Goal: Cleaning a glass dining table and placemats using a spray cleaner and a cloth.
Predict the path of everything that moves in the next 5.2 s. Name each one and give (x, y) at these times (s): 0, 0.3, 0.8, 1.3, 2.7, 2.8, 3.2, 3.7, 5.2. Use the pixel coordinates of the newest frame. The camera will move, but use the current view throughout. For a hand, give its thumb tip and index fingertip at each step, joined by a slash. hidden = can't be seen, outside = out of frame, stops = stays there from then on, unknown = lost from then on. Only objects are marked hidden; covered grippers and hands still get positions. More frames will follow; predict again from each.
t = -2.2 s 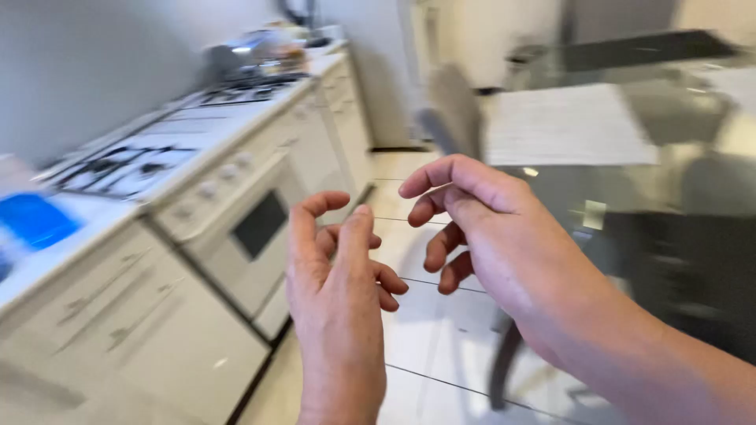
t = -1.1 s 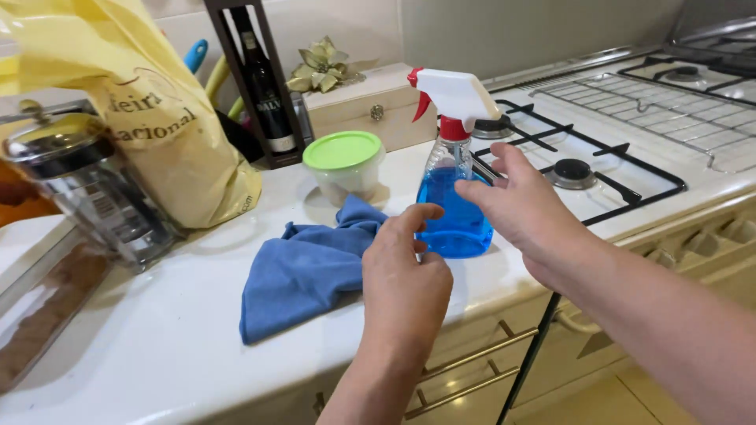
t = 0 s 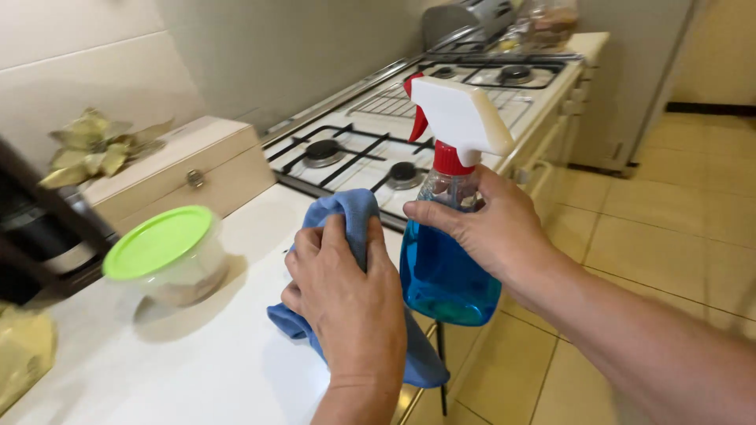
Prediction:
spray bottle of blue cleaner: (451, 213) (662, 225) outside hidden hidden hidden hidden hidden hidden
blue cloth: (352, 283) (579, 281) outside hidden hidden hidden hidden hidden hidden
left hand: (375, 226)/(353, 228) (660, 170)/(599, 167) unknown
right hand: (412, 210)/(441, 196) (667, 189)/(693, 179) unknown

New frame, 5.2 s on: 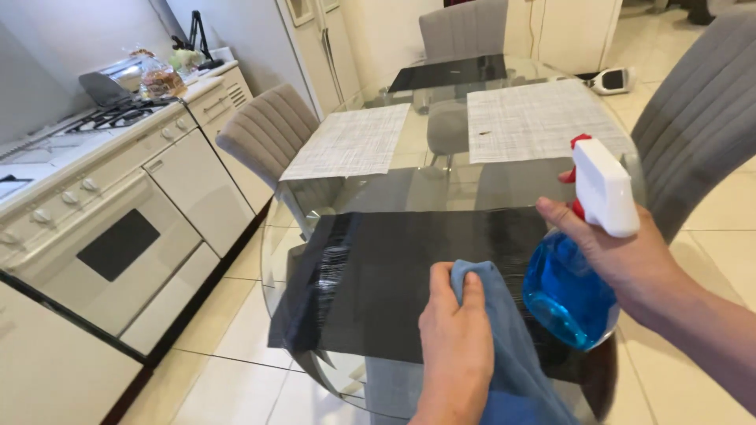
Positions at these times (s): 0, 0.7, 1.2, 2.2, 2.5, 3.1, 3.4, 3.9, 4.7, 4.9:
spray bottle of blue cleaner: (582, 248) (510, 209) (409, 223) (317, 170) (325, 156) (334, 152) (345, 151) stops
blue cloth: (508, 352) (418, 299) (368, 289) (275, 215) (291, 210) (312, 230) (315, 216) stops
black woven placemat: (419, 281) (419, 281) (419, 281) (419, 281) (419, 281) (419, 281) (419, 281) (404, 265) (380, 249) (371, 234)
left hand: (469, 274)/(465, 271) (357, 205)/(357, 205) (318, 198)/(324, 205) (241, 145)/(247, 143) (268, 138)/(275, 133) (295, 175)/(292, 157) (292, 196)/(300, 188) (336, 348)/(363, 331) (335, 271)/(340, 273) (316, 208)/(323, 211)
right hand: (544, 207)/(560, 186) (481, 175)/(504, 159) (370, 184)/(394, 171) (294, 139)/(315, 133) (303, 129)/(325, 124) (308, 138)/(339, 121) (346, 182)/(383, 172) (405, 292)/(427, 280) (477, 322)/(506, 299) (525, 294)/(579, 291)

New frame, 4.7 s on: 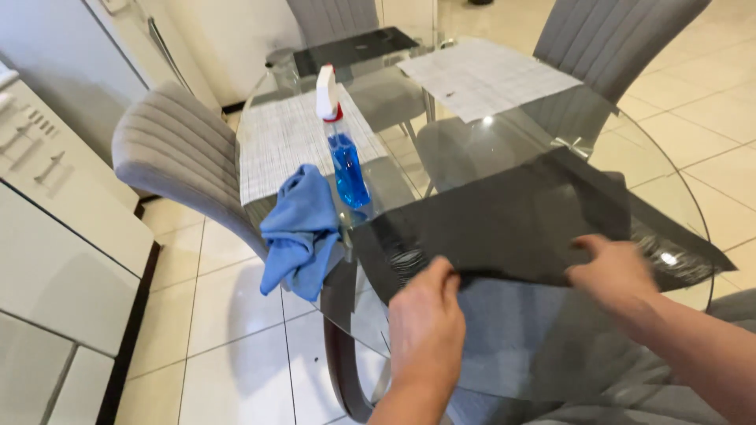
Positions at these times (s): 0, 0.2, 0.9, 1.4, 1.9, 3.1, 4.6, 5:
black woven placemat: (520, 230) (517, 213) (166, 271) outside outside outside outside outside
left hand: (459, 281)/(458, 281) (421, 207)/(421, 208) (92, 215)/(114, 212) outside outside outside outside outside
right hand: (571, 276)/(579, 243) (621, 229)/(665, 207) (427, 82)/(506, 40) outside/(5, 86) outside outside outside outside

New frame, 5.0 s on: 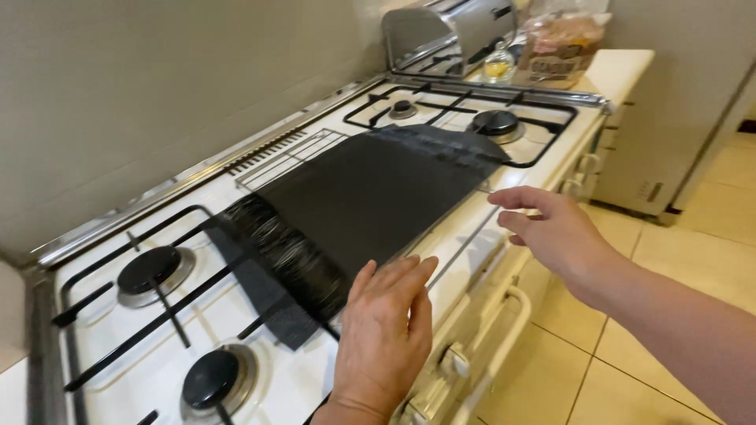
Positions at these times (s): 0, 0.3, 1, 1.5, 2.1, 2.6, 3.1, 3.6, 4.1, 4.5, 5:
left hand: (420, 291)/(430, 261) (599, 233)/(604, 214) outside outside outside outside outside outside unknown
right hand: (505, 218)/(493, 205) (702, 183)/(661, 181) outside outside outside unknown

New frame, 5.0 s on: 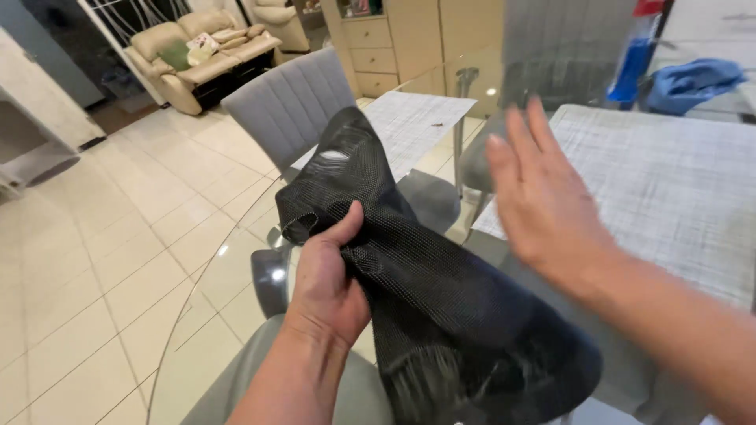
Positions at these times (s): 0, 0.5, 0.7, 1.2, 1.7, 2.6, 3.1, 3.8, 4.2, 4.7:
black woven placemat: (413, 277) (414, 298) (439, 289) (432, 299) (439, 299) (405, 234) (412, 292) (385, 314) (401, 303) (375, 254)
left hand: (355, 204)/(377, 196) (373, 205)/(401, 201) (382, 207)/(420, 216) (394, 228)/(421, 224) (402, 212)/(436, 204) (427, 162)/(415, 135) (404, 318)/(422, 296) (311, 310)/(331, 314) (351, 322)/(365, 316) (333, 250)/(363, 225)
right hand: (496, 150)/(510, 114) (419, 267)/(399, 206) (538, 196)/(536, 171) (489, 196)/(515, 118) (458, 269)/(451, 200) (490, 167)/(434, 194) (537, 256)/(535, 257) (507, 373)/(479, 342) (461, 186)/(492, 104) (483, 161)/(512, 114)

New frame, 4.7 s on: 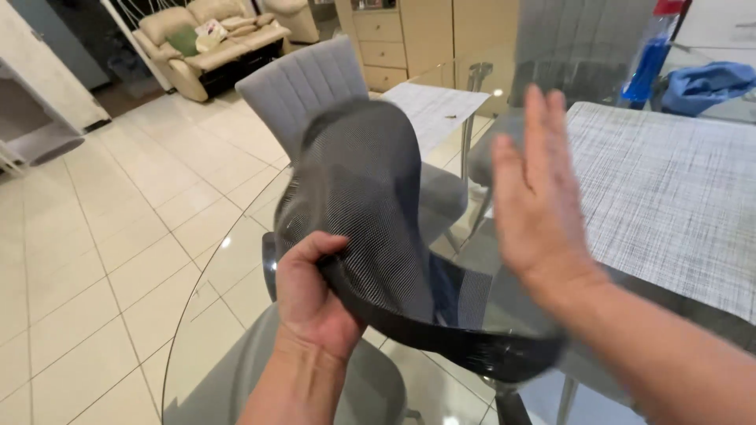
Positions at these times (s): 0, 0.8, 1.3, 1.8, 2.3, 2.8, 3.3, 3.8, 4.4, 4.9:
black woven placemat: (376, 242) (572, 219) (549, 260) (453, 257) (426, 293) (420, 245) (475, 259) (546, 223) (688, 156) outside
left hand: (339, 233)/(368, 210) (377, 278)/(385, 221) (324, 292)/(411, 339) (369, 228)/(380, 215) (388, 222)/(399, 226) (394, 208)/(431, 204) (407, 197)/(457, 189) (474, 148)/(523, 148) (643, 66)/(711, 53) outside
right hand: (488, 152)/(517, 108) (588, 218)/(553, 219) (603, 235)/(579, 235) (630, 252)/(617, 251) (436, 255)/(415, 238) (448, 233)/(450, 206) (484, 184)/(483, 163) (690, 44)/(720, 5) outside outside

